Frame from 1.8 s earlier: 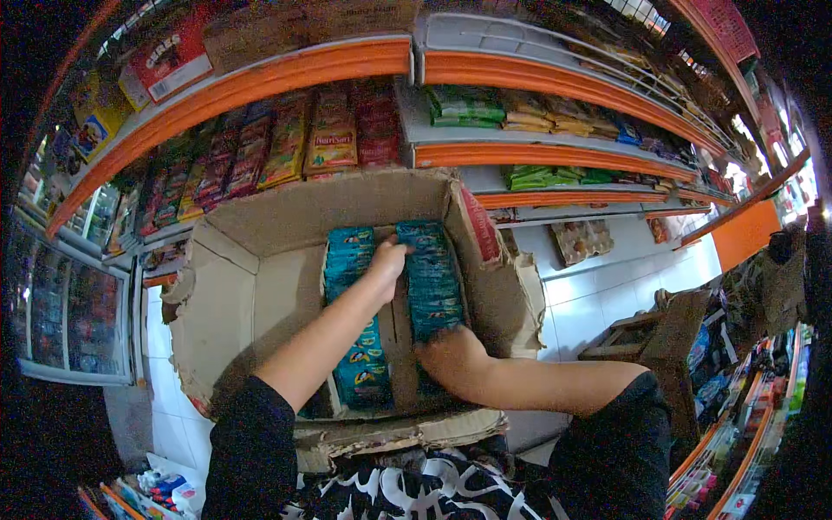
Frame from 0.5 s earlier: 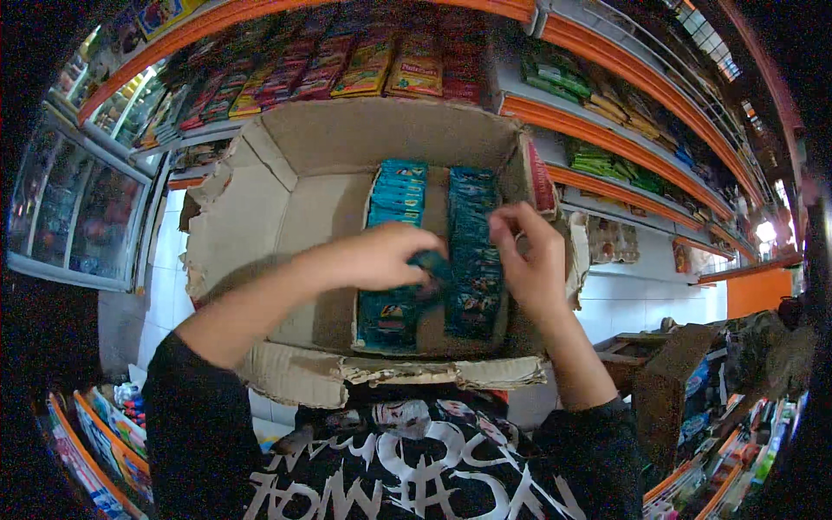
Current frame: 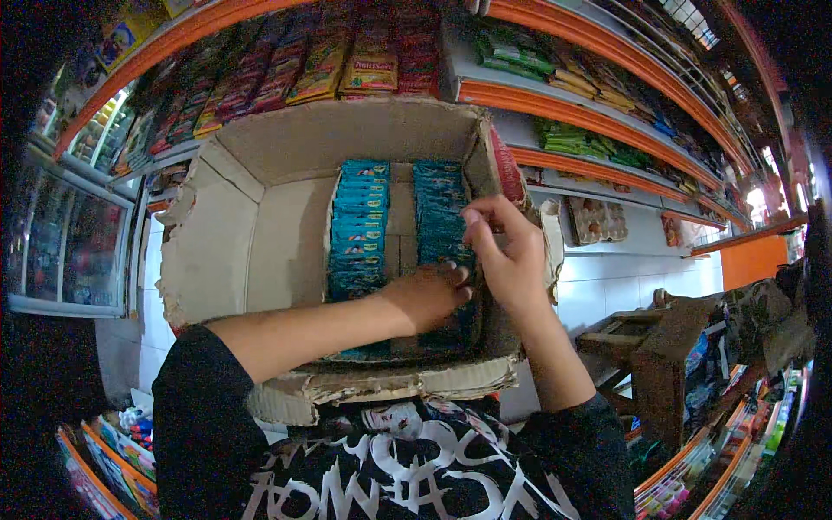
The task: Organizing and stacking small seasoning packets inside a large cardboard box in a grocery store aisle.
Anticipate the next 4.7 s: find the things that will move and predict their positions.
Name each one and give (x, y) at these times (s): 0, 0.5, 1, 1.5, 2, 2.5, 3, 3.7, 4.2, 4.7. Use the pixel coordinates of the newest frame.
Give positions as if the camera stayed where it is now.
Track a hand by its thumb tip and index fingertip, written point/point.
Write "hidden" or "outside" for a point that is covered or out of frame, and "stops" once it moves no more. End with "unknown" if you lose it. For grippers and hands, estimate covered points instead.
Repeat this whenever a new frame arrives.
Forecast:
cardboard tray of teal sachets: (403, 253) (403, 253) (403, 253) (403, 253) (403, 253) (403, 253) (403, 253) (409, 239) (398, 270) (404, 307)
left hand: (454, 315)/(457, 296) (423, 173)/(406, 175) (445, 200)/(413, 165) (447, 202)/(418, 172) (430, 173)/(411, 156) (317, 336)/(295, 304) (366, 319)/(355, 318) (361, 293)/(363, 305) (340, 290)/(366, 295) (302, 329)/(342, 317)
right hand: (470, 217)/(471, 215) (445, 317)/(438, 276) (449, 295)/(441, 276) (447, 320)/(443, 278) (444, 314)/(445, 275) (453, 270)/(468, 258) (474, 321)/(489, 324) (474, 321)/(475, 302) (495, 354)/(493, 332) (490, 438)/(516, 418)

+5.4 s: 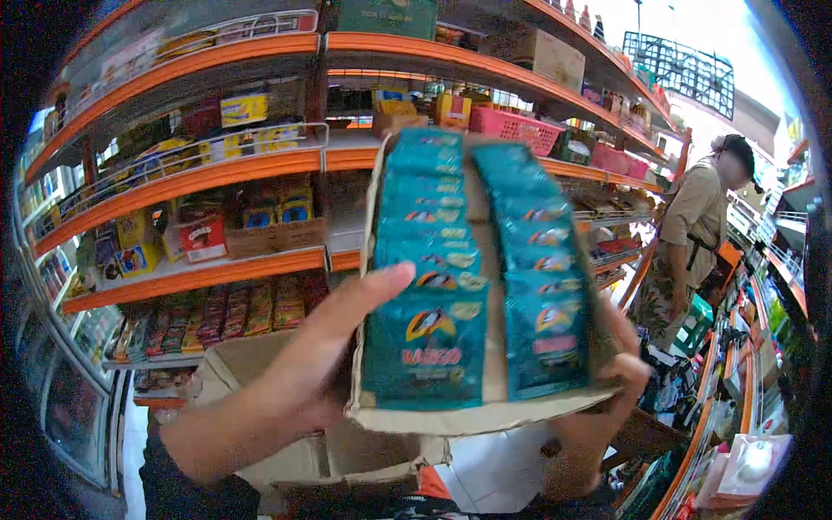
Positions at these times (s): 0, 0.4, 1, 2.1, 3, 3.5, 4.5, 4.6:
cardboard tray of teal sachets: (481, 279) (567, 91) (530, 40) (489, 36) hidden hidden hidden hidden
green Kara cardboard box: (386, 17) (386, 17) (386, 17) (369, 16) (383, 2) (363, 0) (366, 371) (330, 417)
left hand: (411, 265)/(445, 280) (521, 5)/(539, 58) (436, 24)/(440, 73) (308, 464)/(327, 452) (326, 471)/(348, 464) (343, 475)/(360, 459) (271, 365)/(255, 317) (254, 377)/(275, 349)
right hand: (530, 392)/(606, 359) (640, 131)/(667, 96) (586, 54)/(604, 42) outside outside (392, 35)/outside (430, 377)/(458, 333) (419, 408)/(436, 363)

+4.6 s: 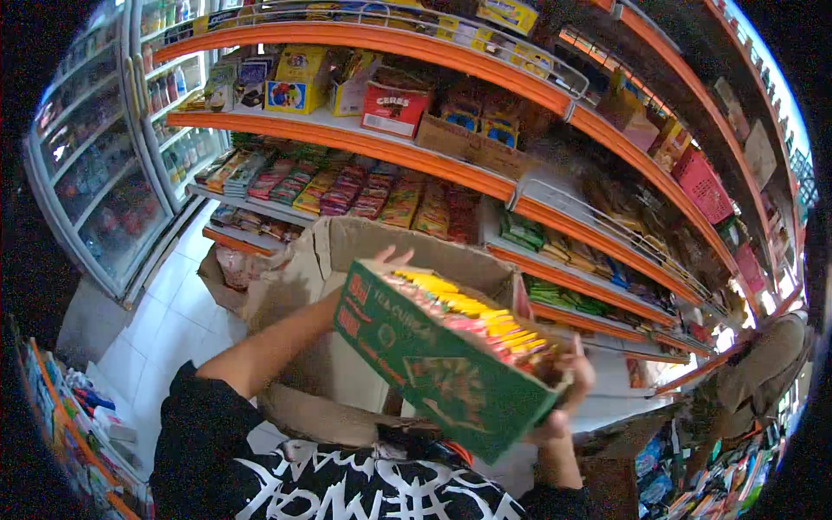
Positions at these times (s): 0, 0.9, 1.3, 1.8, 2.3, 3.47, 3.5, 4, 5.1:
green Kara cardboard box: (449, 357) (450, 291) (454, 251) (361, 282) (355, 303) (388, 317) stops
row of red seasoning packets: (442, 315) hidden hidden (447, 295) stops
pile of yellow seasoning packets: (471, 309) hidden hidden (447, 316) (447, 316) (460, 340) (462, 343) (449, 342) (477, 353)
left hand: (379, 273)/(415, 256) (405, 264)/(399, 279) (353, 200)/(359, 213) (328, 256)/(310, 218) (303, 291)/(298, 286) (350, 304)/(337, 252) (368, 291)/(356, 240) (418, 286)/(413, 264) (448, 380)/(471, 329)
right hand: (529, 390)/(569, 359) (494, 292)/(502, 288) (497, 307)/(530, 246) (347, 375)/(332, 362) (357, 389)/(338, 370) (416, 330)/(403, 313) (418, 331)/(406, 314) (475, 342)/(489, 320) (507, 356)/(494, 319)

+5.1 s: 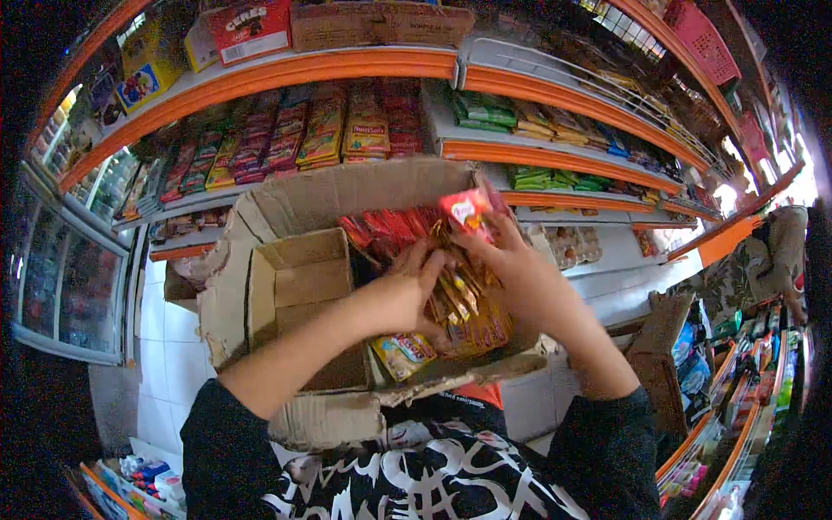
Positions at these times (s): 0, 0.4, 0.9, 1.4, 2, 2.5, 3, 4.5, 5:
pile of yellow seasoning packets: (458, 292) (431, 294) stops
stack of yellow Masako packets: hidden hidden hidden (442, 199) (362, 229) (356, 236) (342, 237) (232, 287) (286, 333)
yellow Masako packet: hidden hidden hidden hidden (367, 195) (368, 212) (379, 202) (320, 249) (303, 240)
yellow Masako packet: hidden hidden hidden hidden hidden hidden hidden (226, 278) (287, 322)
left hand: (436, 329)/(442, 258) (376, 213)/(365, 209) (369, 249)/(355, 240) (387, 324)/(373, 329) (290, 200)/(383, 207) (334, 230)/(381, 215) (313, 214)/(372, 211) (207, 292)/(247, 257) (264, 332)/(304, 309)
right hand: (498, 281)/(465, 240) (441, 231)/(452, 217) (438, 285)/(433, 227) (460, 191)/(446, 161) (390, 192)/(389, 163) (383, 207)/(395, 182) (410, 193)/(400, 181) (333, 242)/(321, 237) (285, 302)/(275, 283)

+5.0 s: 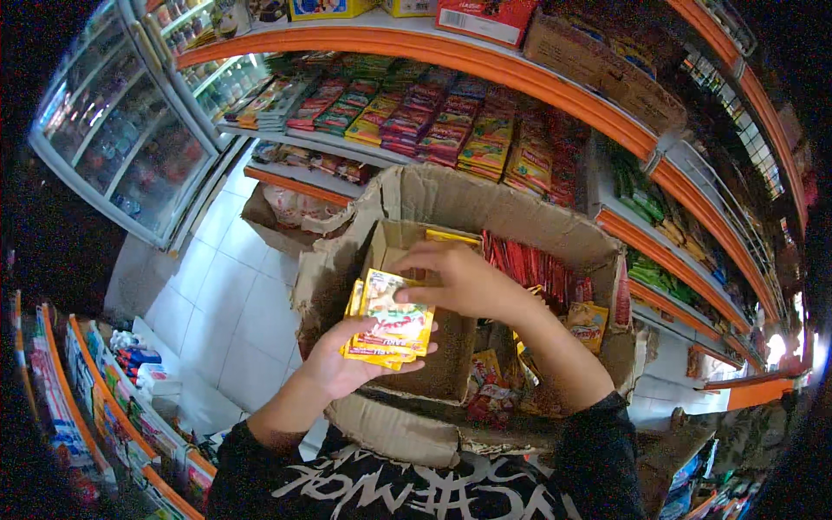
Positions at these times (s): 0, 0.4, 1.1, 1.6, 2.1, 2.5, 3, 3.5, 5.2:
stack of yellow Masako packets: (390, 322) (355, 291) (336, 291) (369, 307) (365, 311) (337, 296) (331, 290) (383, 313) (437, 252)
yellow Masako packet: (397, 312) (424, 249) (441, 250) (439, 245) hidden hidden hidden hidden hidden
yellow Masako packet: hidden hidden (338, 288) (371, 303) (406, 273) (418, 259) (463, 244) (463, 244) hidden
left hand: (372, 314)/(414, 305) (329, 277)/(371, 260) (306, 280)/(344, 259) (339, 293)/(394, 279) (343, 291)/(392, 276) (308, 285)/(346, 256) (288, 286)/(327, 253) (330, 280)/(400, 280) (294, 293)/(316, 259)
right hand: (406, 292)/(400, 267) (464, 235)/(457, 233) (455, 247)/(448, 240) (450, 241)/(442, 213) (436, 255)/(434, 249) (434, 250)/(430, 238) (458, 234)/(455, 211) (408, 294)/(397, 271) (452, 253)/(440, 243)

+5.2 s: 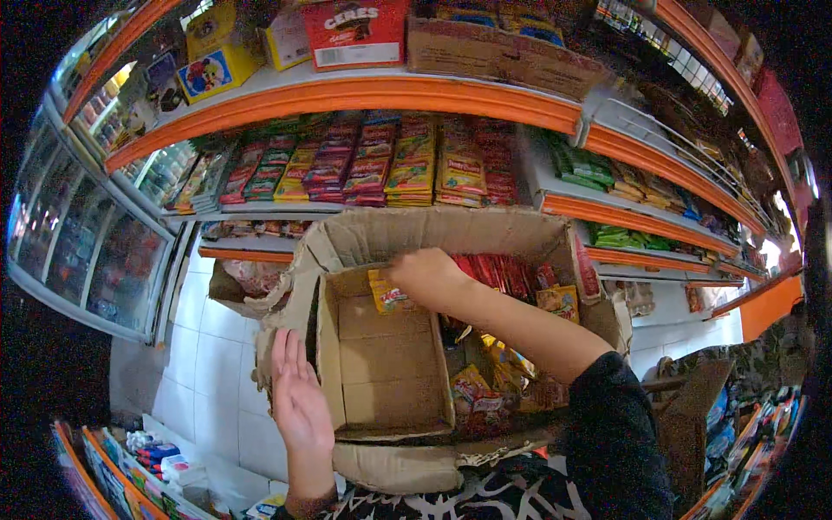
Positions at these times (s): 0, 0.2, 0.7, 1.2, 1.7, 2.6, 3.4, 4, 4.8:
handful of yellow Masako packets: hidden hidden hidden (494, 326) (464, 229) (401, 322) (298, 348) (296, 351) (350, 379)
yellow Masako packet: hidden hidden hidden hidden hidden (426, 311) (475, 290) (424, 248) (361, 289)
yellow Masako packet: hidden hidden hidden hidden hidden hidden (294, 334) (294, 337) (366, 364)
left hand: (268, 372)/(279, 333) (268, 381)/(277, 343) (262, 381)/(277, 349) (274, 371)/(287, 342) (373, 277)/(431, 285) (377, 319)/(414, 285) (269, 361)/(287, 319) (270, 357)/(282, 319) (318, 359)/(365, 336)
right hand: (409, 287)/(395, 280) (406, 282)/(392, 273) (483, 352)/(479, 315) (514, 339)/(506, 298) (485, 267)/(465, 201) (440, 317)/(421, 261) (478, 275)/(481, 267) (440, 246)/(441, 231) (374, 335)/(342, 301)

